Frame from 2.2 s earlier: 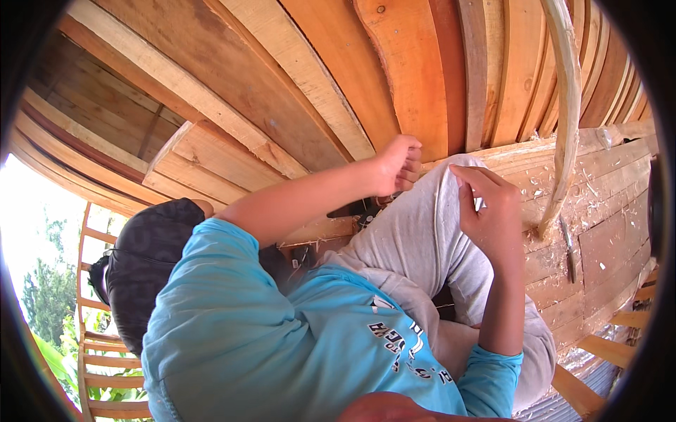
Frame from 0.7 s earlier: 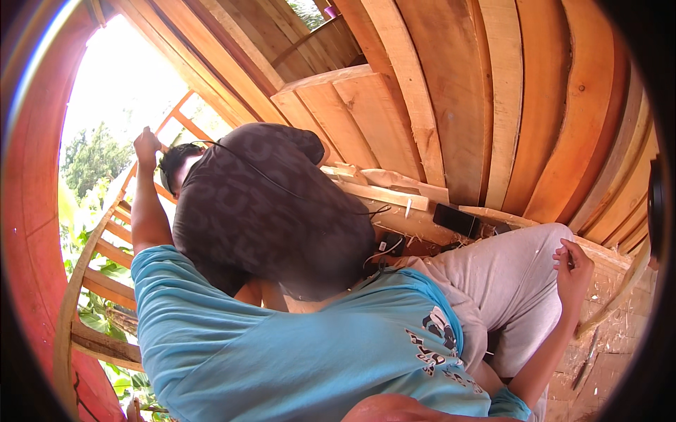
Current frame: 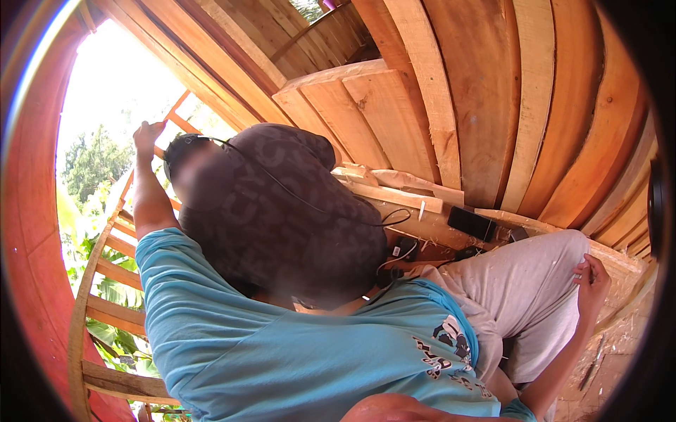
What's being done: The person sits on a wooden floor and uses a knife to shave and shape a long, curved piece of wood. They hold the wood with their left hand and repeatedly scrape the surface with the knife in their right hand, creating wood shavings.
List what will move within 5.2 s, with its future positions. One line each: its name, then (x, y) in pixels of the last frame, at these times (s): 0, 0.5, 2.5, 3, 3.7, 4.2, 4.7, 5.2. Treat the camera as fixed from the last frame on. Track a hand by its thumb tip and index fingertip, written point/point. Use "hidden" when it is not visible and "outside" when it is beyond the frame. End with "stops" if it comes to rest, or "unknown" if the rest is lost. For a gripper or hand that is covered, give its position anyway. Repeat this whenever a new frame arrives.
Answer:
knife: (593, 364) (593, 364) (593, 364) (592, 361) (592, 357) (586, 360) (582, 363) (612, 351)
left hand: (149, 123)/(159, 123) (141, 107)/(146, 114) unknown

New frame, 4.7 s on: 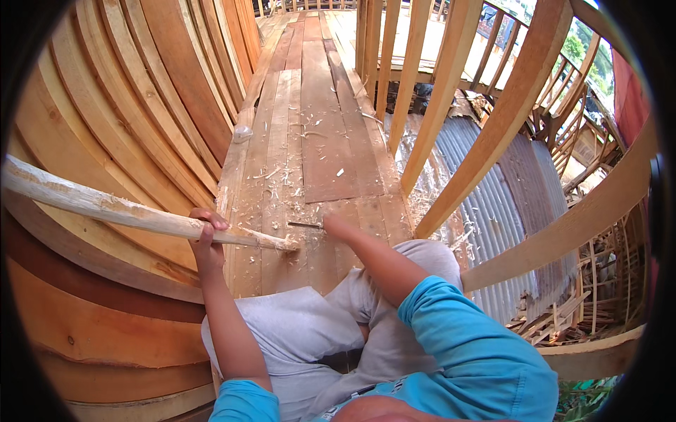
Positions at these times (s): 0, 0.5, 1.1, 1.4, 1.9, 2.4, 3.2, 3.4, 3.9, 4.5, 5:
knife: (316, 226) (282, 218) (268, 227) (267, 236) (258, 230) (265, 234) (259, 223) (247, 210) (255, 221) stops
left hand: (208, 226)/(206, 216) (206, 217)/(205, 220) (193, 222)/(187, 215) (199, 226)/(193, 216) (203, 218)/(203, 224) (198, 221)/(199, 227) (194, 201)/(191, 208) (196, 204)/(192, 211) (198, 202)/(193, 208) (196, 202)/(191, 208) (198, 218)/(195, 211)
right hand: (327, 230)/(325, 227) (297, 224)/(302, 218) (280, 241)/(284, 239) (278, 242)/(287, 249) (282, 233)/(291, 250) (288, 242)/(296, 253) (279, 223)/(286, 242) (272, 214)/(279, 234) (276, 224)/(283, 239) (280, 222)/(287, 238) (274, 224)/(288, 243)

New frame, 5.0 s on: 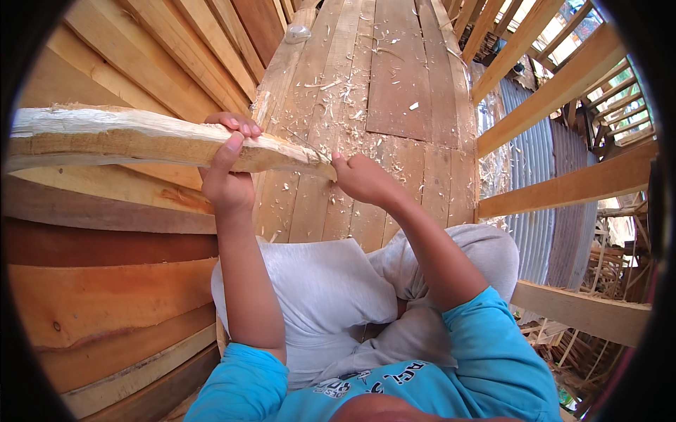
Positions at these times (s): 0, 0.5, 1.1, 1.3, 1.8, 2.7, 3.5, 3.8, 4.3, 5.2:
long curved piece of wood: (192, 145) (201, 137) (197, 148) (199, 144) (198, 139) (195, 137) (197, 137) (193, 137) (182, 136) (146, 132)
knife: (328, 158) (327, 153) (321, 135) (330, 160) (330, 156) (326, 152) (335, 150) (369, 156) (354, 156) (409, 182)
left hand: (234, 135)/(231, 122) (241, 132)/(244, 128) (237, 140)/(237, 135) (243, 134)/(242, 129) (240, 128)/(240, 124) (240, 125)/(237, 124) (246, 131)/(240, 121) (243, 142)/(233, 116) (247, 143)/(242, 113) (298, 155)/(308, 140)
right hand: (338, 151)/(347, 177) (334, 155)/(345, 176) (333, 143)/(342, 170) (338, 162)/(349, 182) (338, 160)/(351, 170) (339, 161)/(350, 170) (347, 158)/(351, 176) (380, 166)/(383, 164) (360, 158)/(352, 140) (347, 143)/(340, 126)

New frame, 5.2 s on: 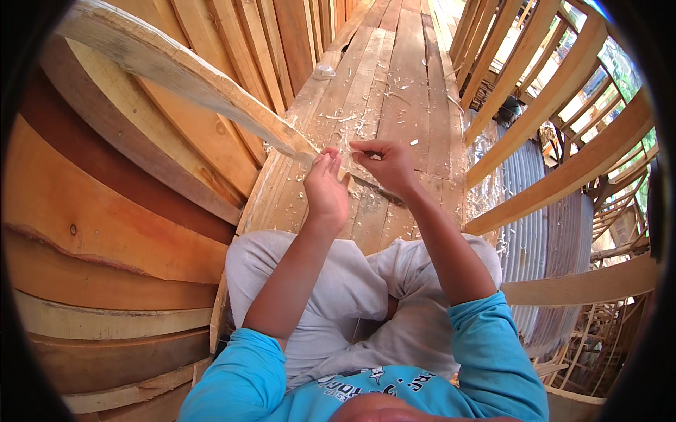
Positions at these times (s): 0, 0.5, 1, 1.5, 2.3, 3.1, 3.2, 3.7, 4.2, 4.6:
thin pale wood shaving: (375, 156) (376, 164) (377, 172) (377, 178) (352, 168) (362, 169) (363, 169) (368, 169) (373, 173) (367, 174)
left hand: (323, 155)/(331, 147) (326, 158)/(341, 150) (356, 158)/(359, 170) (362, 152)/(363, 175) (332, 155)/(344, 161) (350, 154)/(362, 167) (351, 153)/(365, 164) (354, 157)/(370, 163) (377, 181)/(375, 154) (362, 172)/(369, 165)
right hand: (358, 157)/(354, 144) (341, 174)/(332, 168) (378, 159)/(372, 158) (381, 171)/(377, 171) (354, 181)/(358, 163) (355, 184)/(357, 182) (357, 179)/(358, 179) (375, 164)/(374, 163) (377, 162)/(377, 169) (368, 175)/(368, 178)

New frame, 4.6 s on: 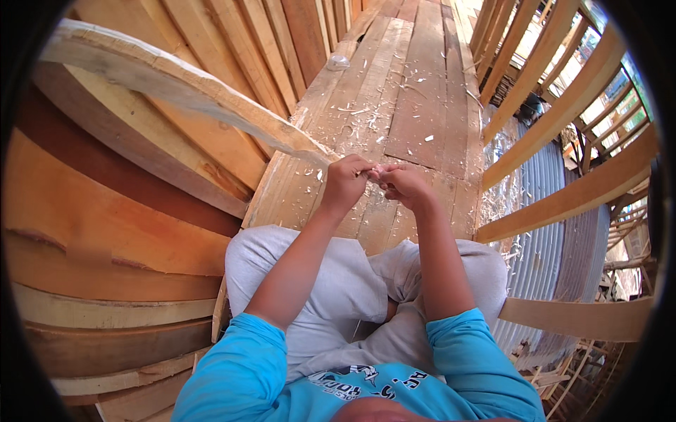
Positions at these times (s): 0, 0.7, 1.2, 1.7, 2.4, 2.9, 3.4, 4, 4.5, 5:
left hand: (370, 170)/(377, 163) (333, 183)/(330, 179) (228, 258)/(226, 256) unknown
right hand: (377, 173)/(378, 176) (341, 170)/(331, 173) (318, 175)/(306, 176) (358, 151)/(346, 155) (370, 159)/(366, 166) (367, 162)/(365, 169) (370, 166)/(368, 172) (367, 166)/(373, 178) (379, 163)/(383, 171) (391, 181)/(399, 179)

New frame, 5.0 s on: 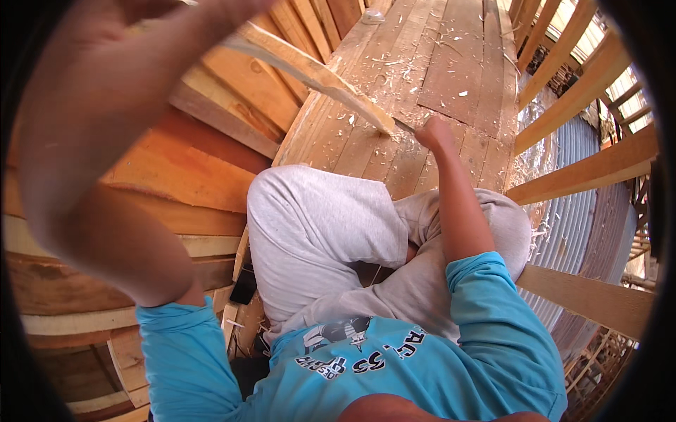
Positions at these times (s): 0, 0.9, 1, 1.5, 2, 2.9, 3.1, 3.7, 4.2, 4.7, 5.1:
knife: (410, 129) (425, 126) (424, 128) (407, 122) (404, 120) (406, 120) (407, 121) hidden hidden hidden hidden
tiny pale wood chip: hidden hidden hidden hidden hidden hidden hidden (194, 203) (143, 252) (106, 280) (115, 267)
right hand: (421, 132)/(429, 131) (424, 134)/(432, 137) (423, 134)/(430, 138) (409, 131)/(415, 133) (405, 129)/(412, 131) (407, 129)/(412, 131) (406, 127)/(410, 130) (406, 114)/(409, 119) (411, 117)/(413, 120) (412, 117)/(416, 123) (415, 121)/(418, 124)

